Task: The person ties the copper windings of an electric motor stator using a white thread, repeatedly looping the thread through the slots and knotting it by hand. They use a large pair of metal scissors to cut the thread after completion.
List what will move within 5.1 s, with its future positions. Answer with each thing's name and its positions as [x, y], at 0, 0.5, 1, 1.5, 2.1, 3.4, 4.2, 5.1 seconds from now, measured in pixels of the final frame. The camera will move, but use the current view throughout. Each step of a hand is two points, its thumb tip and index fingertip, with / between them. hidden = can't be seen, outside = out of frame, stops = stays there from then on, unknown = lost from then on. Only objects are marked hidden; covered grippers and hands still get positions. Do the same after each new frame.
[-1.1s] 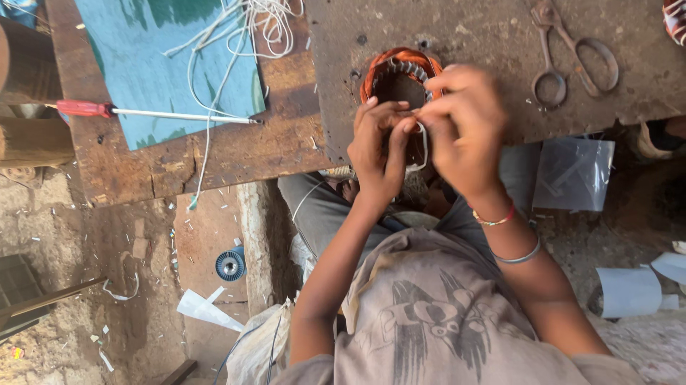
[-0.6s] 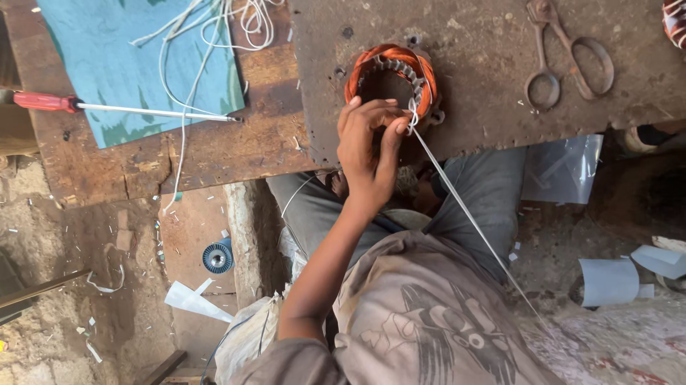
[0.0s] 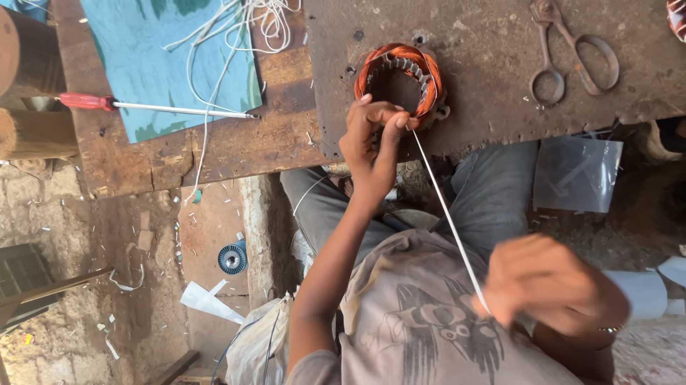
white lacing thread: [448, 219] [419, 125] [430, 123] [435, 136] [442, 201] [415, 139] [432, 121] [417, 123]
left hand: [399, 113]/[399, 115] [419, 130]/[416, 118] [424, 116]/[423, 107] [407, 134]/[412, 118] [407, 122]/[410, 115] [422, 106]/[417, 100] [435, 115]/[421, 106] [400, 100]/[403, 80]
right hand: [490, 292]/[491, 290] [424, 140]/[429, 134] [425, 137]/[425, 135] [428, 131]/[430, 125] [432, 129]/[424, 133] [424, 158]/[421, 146] [436, 120]/[437, 118] [422, 134]/[428, 135]

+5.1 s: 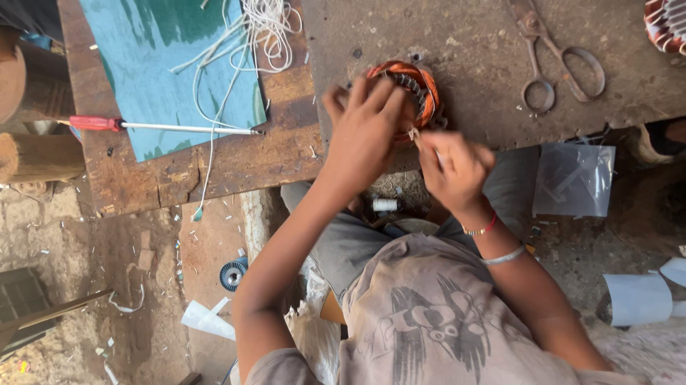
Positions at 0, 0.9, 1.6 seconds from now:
white lacing thread: [415, 135] [389, 187] [416, 245]
left hand: [398, 113]/[400, 94] [362, 209]/[368, 198] [405, 139]/[413, 109]
right hand: [420, 145]/[427, 146] [680, 307]/[669, 305] [470, 197]/[472, 190]

